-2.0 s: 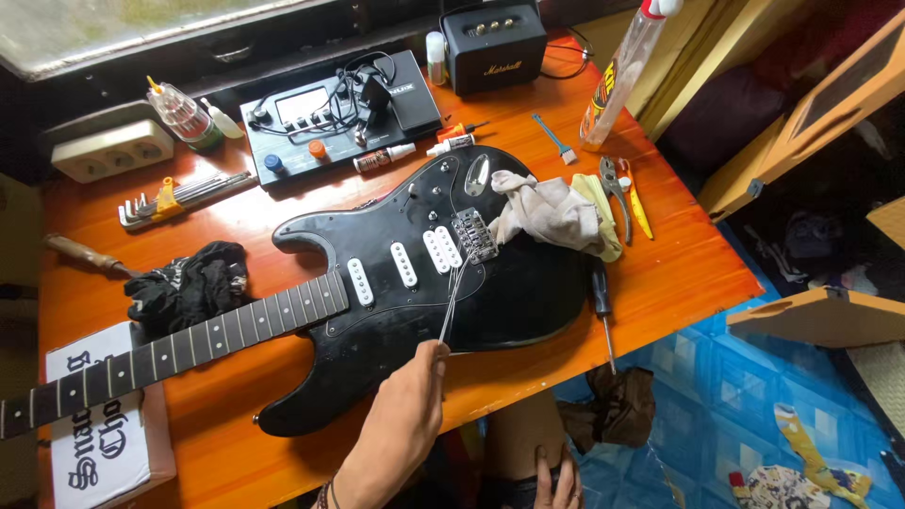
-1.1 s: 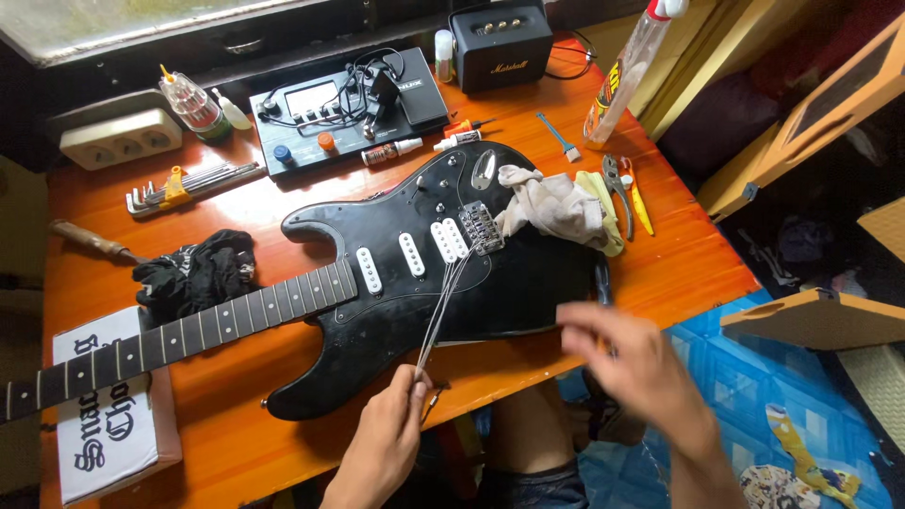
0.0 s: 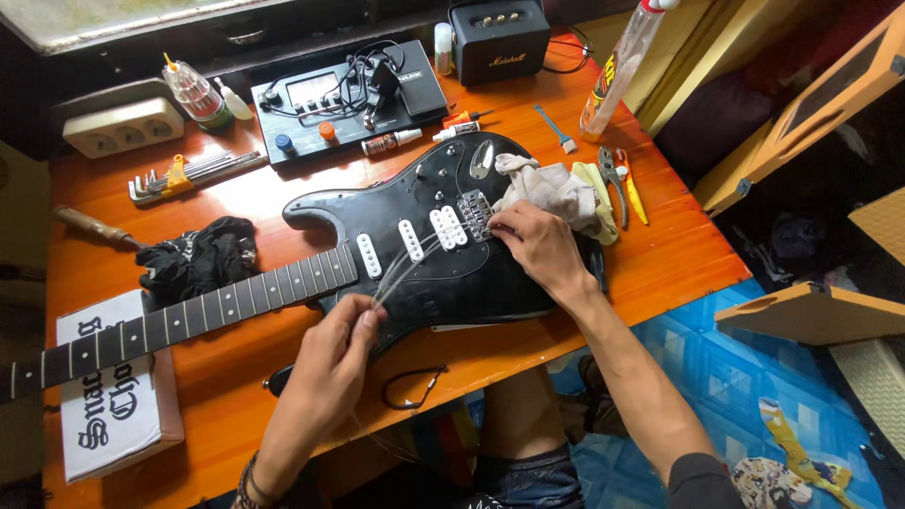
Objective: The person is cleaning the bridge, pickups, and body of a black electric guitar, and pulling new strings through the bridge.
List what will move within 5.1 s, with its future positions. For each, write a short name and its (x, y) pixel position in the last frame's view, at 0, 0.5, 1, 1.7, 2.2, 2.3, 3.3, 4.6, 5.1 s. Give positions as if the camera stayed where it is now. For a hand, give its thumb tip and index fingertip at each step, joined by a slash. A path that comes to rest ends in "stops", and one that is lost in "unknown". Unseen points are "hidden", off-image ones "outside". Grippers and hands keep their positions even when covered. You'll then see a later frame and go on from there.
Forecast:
bunch of metal guitar strings: (394, 274) (382, 248) (381, 232) (423, 312) (438, 353) stops
single metal guitar string: hidden hidden hidden (371, 249) (314, 332) (314, 332) (316, 318) (261, 369) (147, 284)
left hand: (373, 316)/(385, 326) (363, 288)/(384, 291) (361, 261)/(380, 262) (355, 285)/(350, 262) (428, 324)/(454, 299) (436, 330)/(466, 299) (411, 264)/(420, 246) (417, 337)/(405, 314) (178, 485)/(146, 424)
right hand: (493, 233)/(492, 226) (493, 223)/(485, 229) (494, 228)/(493, 228) (488, 235)/(487, 228) (489, 238)/(489, 227) (488, 237)/(488, 227) (476, 235)/(480, 234) (283, 339)/(308, 345) outside/(180, 444)

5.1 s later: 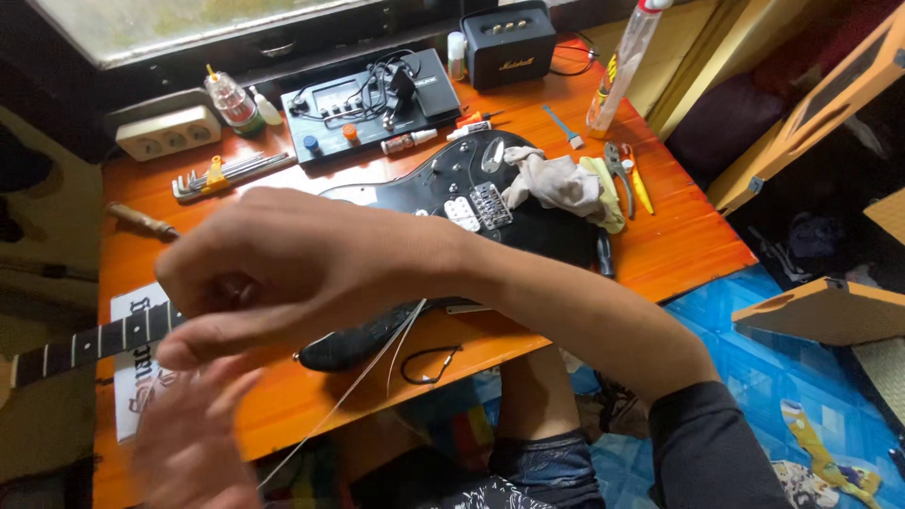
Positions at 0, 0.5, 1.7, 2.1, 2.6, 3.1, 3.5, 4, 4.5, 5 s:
single metal guitar string: (211, 225) (89, 109) (368, 191) (297, 187) (503, 156) (557, 141) (523, 158) (466, 140) (475, 121) (475, 124)
left hand: (221, 421)/(194, 371) outside outside outside (471, 50)/(464, 75) (532, 138)/(513, 154) (489, 139)/(482, 153) (496, 204)/(496, 209) (476, 215)/(477, 217) (477, 214)/(475, 219)
right hand: (171, 366)/(244, 328) outside/(119, 198) (266, 205)/(313, 260) (317, 232)/(323, 234) (522, 184)/(517, 174) (541, 149)/(533, 160) (579, 167)/(573, 200) (507, 230)/(508, 213) (492, 220)/(494, 218) (494, 216)/(500, 219)

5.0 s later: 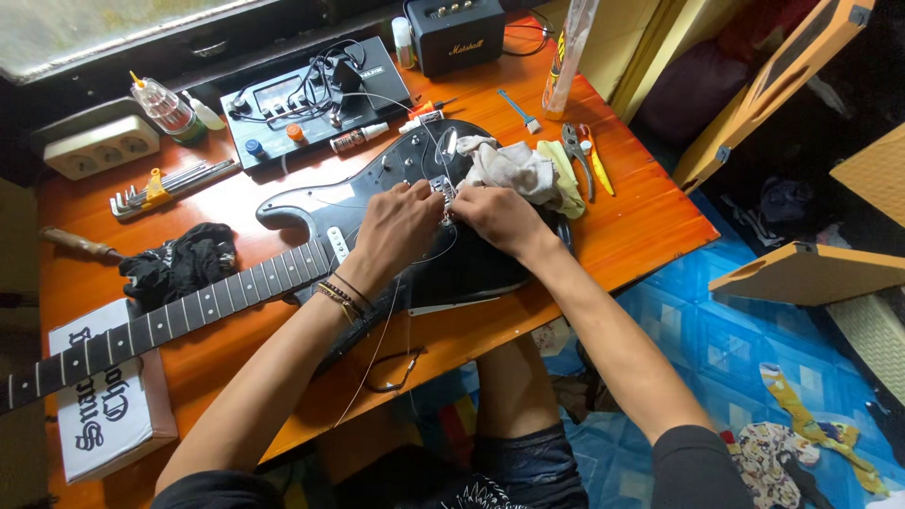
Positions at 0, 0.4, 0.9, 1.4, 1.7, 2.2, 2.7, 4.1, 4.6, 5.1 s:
single metal guitar string: (417, 116) (412, 120) (405, 126) (407, 122) (409, 130) (407, 138) (412, 137) (420, 141) (427, 137) (433, 129)
right hand: (454, 210)/(460, 213) (446, 216)/(459, 214) (446, 216)/(455, 218) (467, 221)/(463, 210) (470, 216)/(464, 205) (472, 214)/(467, 205) (473, 214)/(468, 207) (474, 215)/(468, 208) (469, 218)/(465, 212) (466, 218)/(464, 214)

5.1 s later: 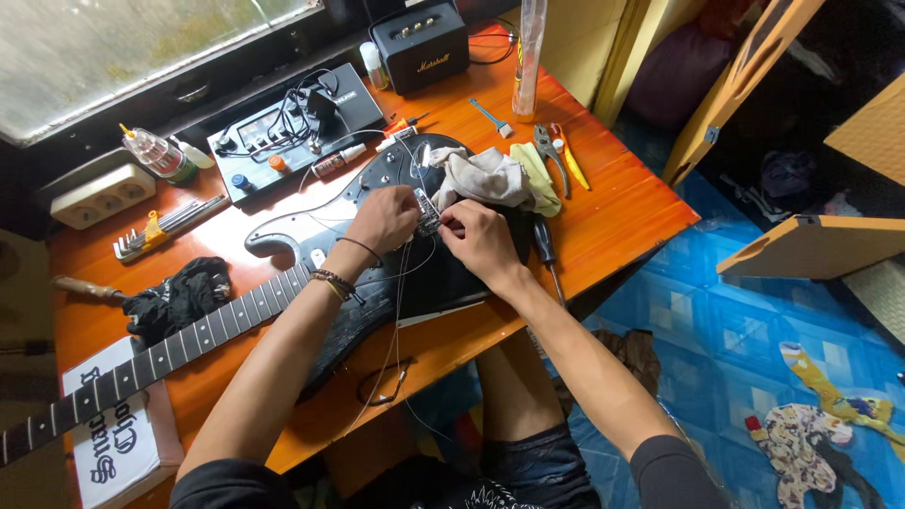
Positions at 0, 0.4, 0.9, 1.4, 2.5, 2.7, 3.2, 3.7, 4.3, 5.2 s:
single metal guitar string: (403, 147) (405, 143) (398, 147) (390, 153) (537, 331) (545, 332) (491, 236) (567, 274) (536, 366) (502, 321)
left hand: (415, 213)/(420, 219) (414, 212)/(420, 217) (407, 218)/(414, 218) (411, 220)/(414, 215) (371, 196)/(370, 197) (383, 199)/(388, 195) (382, 210)/(394, 202) (369, 199)/(381, 187) (371, 198)/(388, 189) (362, 202)/(393, 195)
right hand: (441, 229)/(439, 225) (431, 232)/(436, 230) (431, 233)/(438, 235) (441, 241)/(450, 237) (664, 449)/(670, 443) (720, 494)/(714, 486) (551, 244)/(571, 167) (436, 234)/(439, 224) (441, 237)/(440, 236) (537, 356)/(538, 363)

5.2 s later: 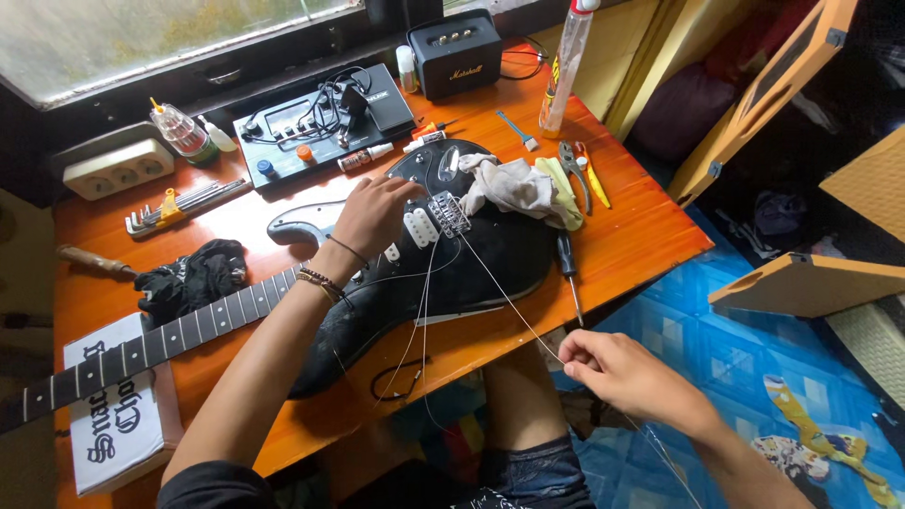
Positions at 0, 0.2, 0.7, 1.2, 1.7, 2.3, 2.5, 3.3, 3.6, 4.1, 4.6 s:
single metal guitar string: (530, 328) (525, 335) (499, 349) (522, 353) (532, 359) (533, 353) (524, 313) (553, 287) (501, 253) (571, 289) (584, 307)
left hand: (396, 200)/(427, 195) (406, 216)/(446, 197) (463, 266)/(478, 253) (470, 284)/(480, 281) (478, 283)/(484, 284) (484, 285)/(486, 287) (495, 281)/(494, 284) (532, 278)/(530, 281) (537, 279)/(534, 280) (549, 284)/(541, 284) (555, 281)/(545, 282)
right hand: (564, 365)/(564, 372) (552, 369)/(552, 373) (523, 397)/(523, 394) (560, 418)/(565, 414) (529, 342)/(526, 343) (459, 227)/(452, 207) (458, 218)/(452, 206) (449, 221)/(443, 216) (446, 222)/(445, 217) (450, 227)/(445, 219) (453, 228)/(448, 218)

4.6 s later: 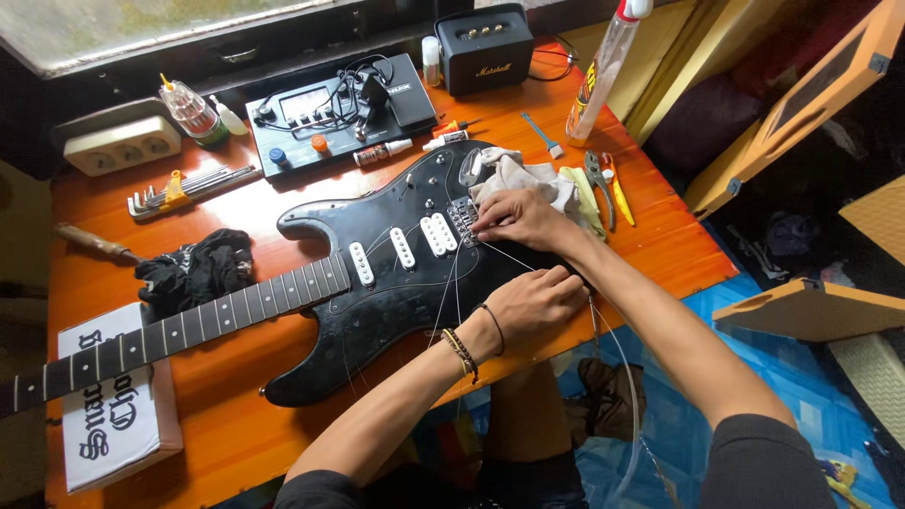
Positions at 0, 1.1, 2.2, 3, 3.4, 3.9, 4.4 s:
single metal guitar string: (611, 332) (624, 332) (482, 302) (117, 253) (271, 292) (228, 324) (216, 301)
left hand: (581, 302)/(569, 302) (594, 317)/(615, 314) (411, 312)/(427, 304) (185, 272)/(193, 275) (93, 319)/(106, 320) outside/(4, 377) outside

